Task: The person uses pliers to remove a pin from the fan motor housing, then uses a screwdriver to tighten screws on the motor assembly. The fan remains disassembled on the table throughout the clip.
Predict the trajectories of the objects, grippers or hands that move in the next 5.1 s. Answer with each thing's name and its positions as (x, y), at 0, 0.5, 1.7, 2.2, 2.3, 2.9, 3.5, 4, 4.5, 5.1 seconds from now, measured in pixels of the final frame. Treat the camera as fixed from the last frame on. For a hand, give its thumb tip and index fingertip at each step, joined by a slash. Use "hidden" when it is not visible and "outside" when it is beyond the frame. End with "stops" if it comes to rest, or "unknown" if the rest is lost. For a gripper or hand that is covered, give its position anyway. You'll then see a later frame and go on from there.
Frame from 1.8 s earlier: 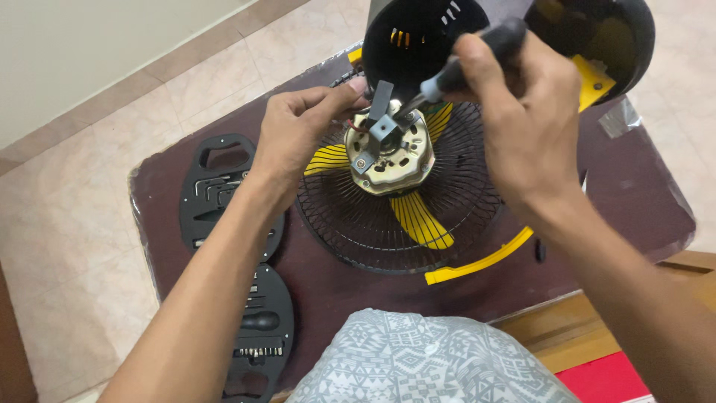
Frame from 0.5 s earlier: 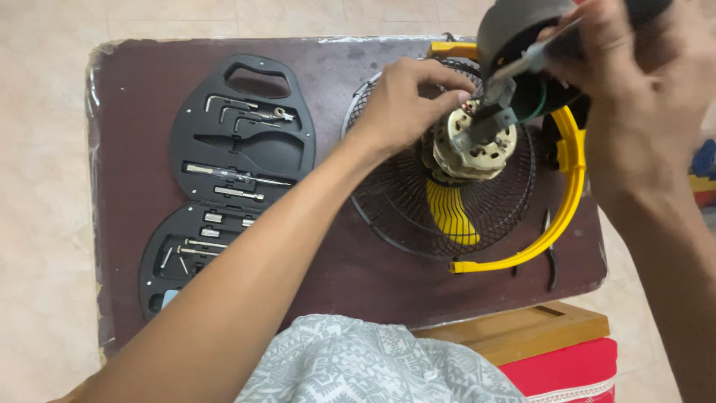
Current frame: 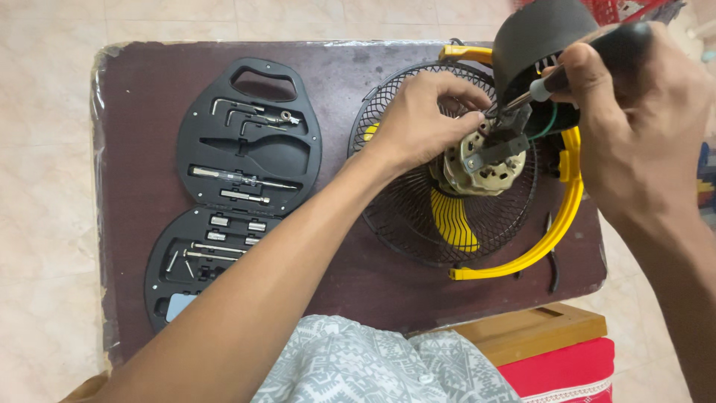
black-handled screwdriver: (576, 69) (627, 89) (575, 100) (577, 95) (577, 95) (582, 92) (596, 62) (581, 79) (585, 79) (576, 87)
left hand: (480, 118)/(486, 104) (490, 133)/(493, 105) (528, 146)/(483, 108) (528, 144)/(482, 109) (528, 146)/(482, 111) (532, 145)/(501, 92) (533, 152)/(507, 101) stops
right hand: (576, 43)/(583, 59) (609, 46)/(586, 65) (525, 100)/(527, 103) (527, 106)/(533, 108) (529, 108)/(532, 107) (539, 104)/(545, 103) (613, 29)/(614, 15) (597, 57)/(602, 38) (621, 72)/(579, 59) (609, 96)/(572, 70)

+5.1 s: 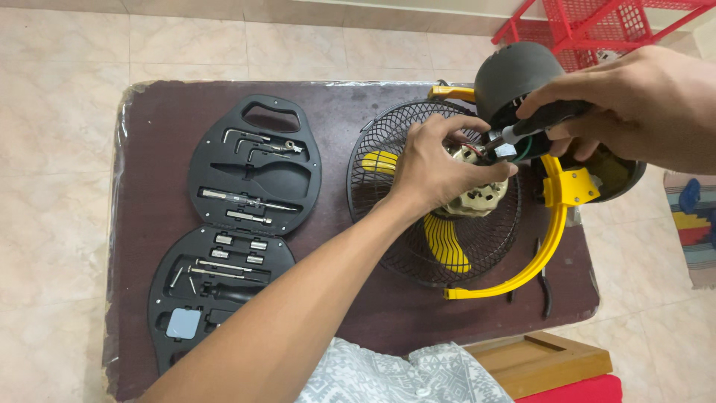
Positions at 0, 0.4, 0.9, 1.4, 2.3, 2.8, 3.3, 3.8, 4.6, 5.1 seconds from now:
black-handled screwdriver: (539, 122) (527, 120) (528, 125) (527, 122) (535, 127) (529, 126) (528, 121) (528, 121) (631, 137) (542, 158)
right hand: (565, 129)/(536, 109) (543, 126)/(528, 101) (541, 115)/(575, 96) (537, 118)/(568, 105) (538, 109)/(592, 105) (532, 118)/(577, 99) (533, 132)/(568, 97) (535, 134)/(553, 95) (681, 102)/(649, 119) (502, 146)/(512, 162)

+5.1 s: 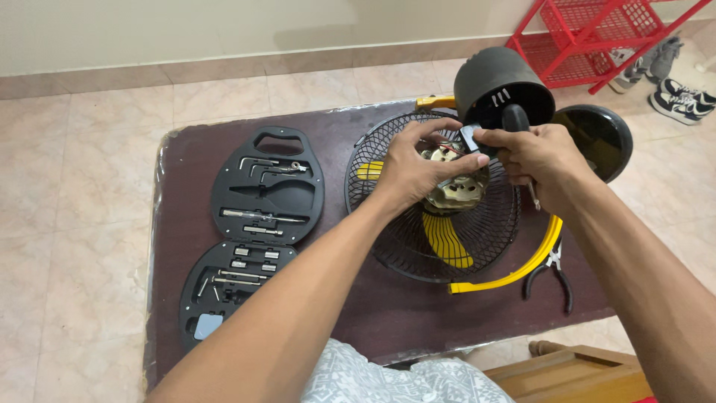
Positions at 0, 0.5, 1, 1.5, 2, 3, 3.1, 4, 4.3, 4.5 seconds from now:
black-handled screwdriver: (520, 140) (511, 119) (487, 120) (497, 120) (555, 191) (516, 117) (518, 120) (562, 186) (563, 184) (564, 166)
yellow and black fan: (445, 199) (444, 200) (447, 201) (446, 201) (460, 200) (471, 205) (472, 204) (464, 196) stops
black motor cover: (502, 95) (502, 95) (502, 95) (502, 95) (502, 95) (480, 100) (483, 100) (508, 93) stops
left hand: (482, 166)/(458, 131) (480, 168)/(456, 129) (475, 175)/(460, 129) (478, 174)/(460, 131) (456, 129)/(449, 127) (438, 183)/(449, 140) (435, 195)/(446, 147) (482, 205)/(455, 145) stops
right hand: (481, 135)/(492, 148) (470, 134)/(495, 143) (460, 139)/(481, 139) (471, 141)/(487, 153) (526, 180)/(521, 181) (494, 130)/(512, 139) (493, 131)/(509, 135) (548, 166)/(529, 184) (546, 165)/(531, 184) (546, 149)/(539, 173)

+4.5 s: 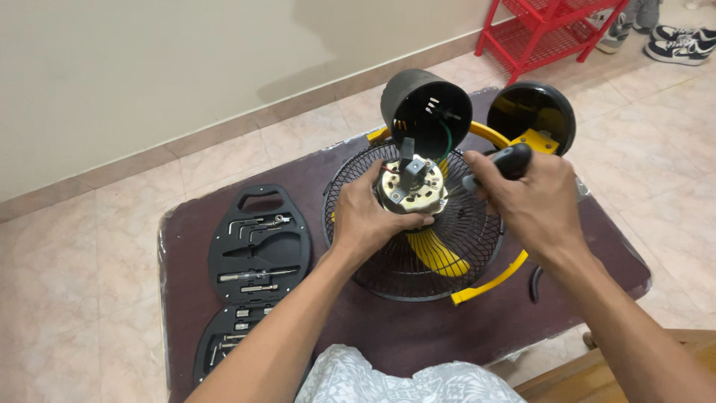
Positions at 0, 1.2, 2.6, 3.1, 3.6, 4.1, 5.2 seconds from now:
black-handled screwdriver: (498, 168) (460, 163) (458, 164) (434, 163) (424, 175) (417, 180) (397, 185)
left hand: (430, 222)/(400, 171) (427, 224)/(392, 169) (428, 226)/(390, 166) (427, 231)/(380, 160) (423, 238)/(387, 163) (421, 235)/(386, 160) (411, 234)/(390, 161)
right hand: (474, 157)/(479, 180) (457, 169)/(468, 161) (450, 184)/(465, 164) (431, 166)/(445, 169) (413, 190)/(430, 174) (410, 197)/(421, 177) (388, 204)/(408, 181)

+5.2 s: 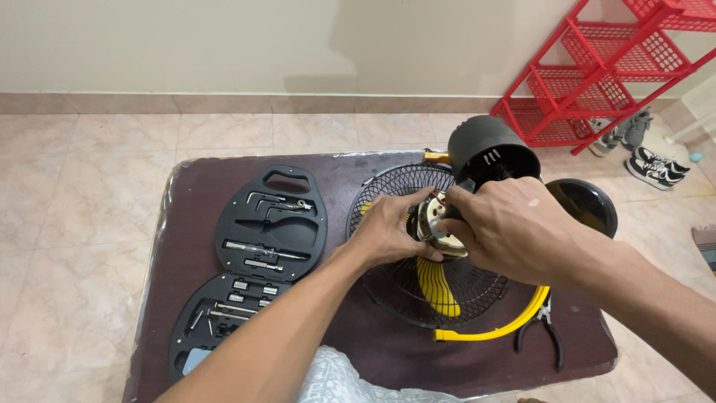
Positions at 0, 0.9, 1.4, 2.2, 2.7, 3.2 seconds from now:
black-handled screwdriver: (452, 213) (460, 160) (451, 168) stops
left hand: (437, 261)/(432, 187) (436, 264)/(425, 184) (437, 263)/(415, 177) stops
right hand: (440, 227)/(462, 212) (452, 156)/(463, 149) (449, 173)/(452, 153) (451, 173)/(454, 157) (447, 170)/(454, 158) (456, 177)/(447, 162)

